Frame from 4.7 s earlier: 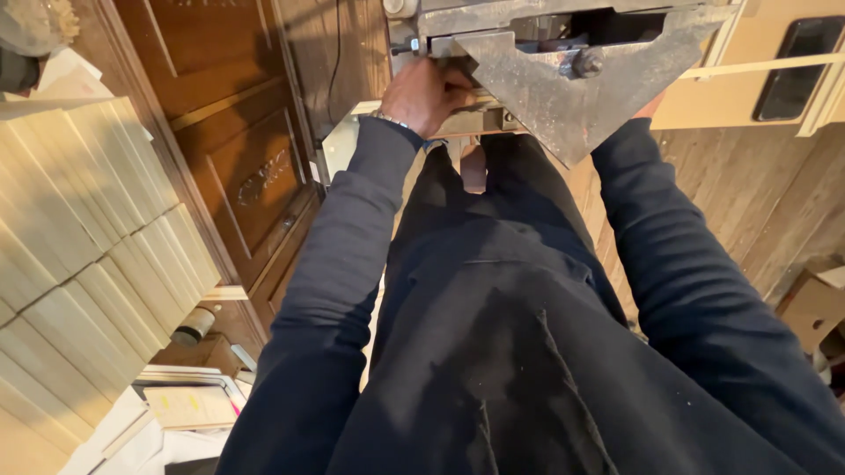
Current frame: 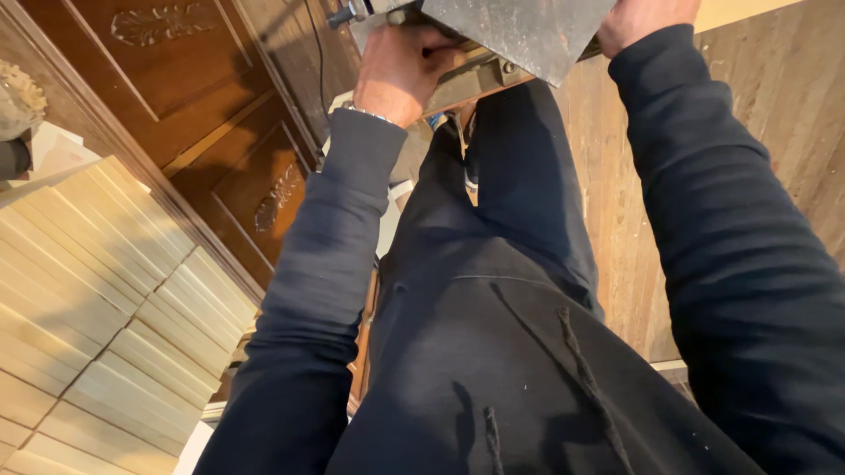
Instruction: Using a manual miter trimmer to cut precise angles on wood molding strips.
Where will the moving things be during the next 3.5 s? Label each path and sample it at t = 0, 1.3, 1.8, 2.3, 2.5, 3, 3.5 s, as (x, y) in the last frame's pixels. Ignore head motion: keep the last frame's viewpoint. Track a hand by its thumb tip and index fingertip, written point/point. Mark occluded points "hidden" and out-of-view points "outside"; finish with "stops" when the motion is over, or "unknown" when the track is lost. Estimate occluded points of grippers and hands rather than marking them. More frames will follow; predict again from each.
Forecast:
short pale wood molding strip: (465, 58) (466, 56) (469, 48) (397, 74) (379, 89) (427, 171) (535, 173)
left hand: (456, 52)/(452, 45) (457, 52)/(450, 47) (457, 52)/(450, 45) (379, 83)/(374, 71) (368, 102)/(368, 89) (398, 144)/(427, 130) (528, 140)/(548, 139)

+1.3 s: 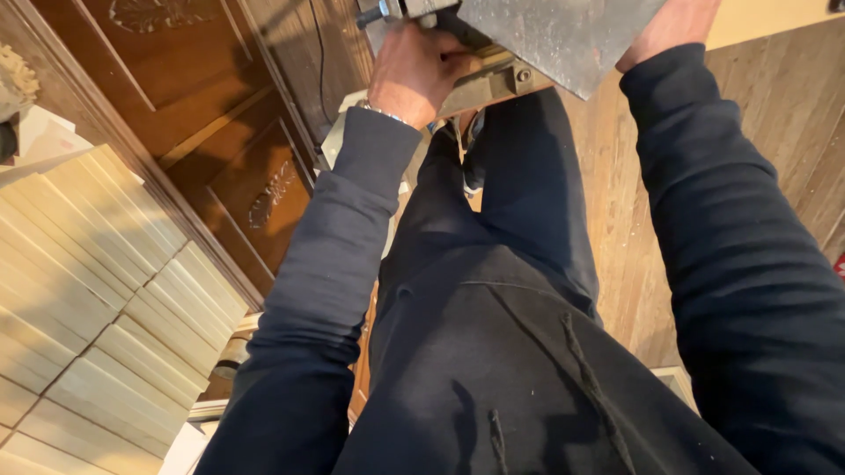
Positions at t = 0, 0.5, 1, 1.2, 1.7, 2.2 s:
short pale wood molding strip: (483, 61) (486, 52) (412, 75) (394, 89) (439, 174) (546, 181)
left hand: (475, 56)/(467, 50) (475, 56)/(467, 49) (394, 84)/(389, 71) (382, 102)/(382, 89) (411, 146)/(440, 133) (541, 147)/(560, 148)

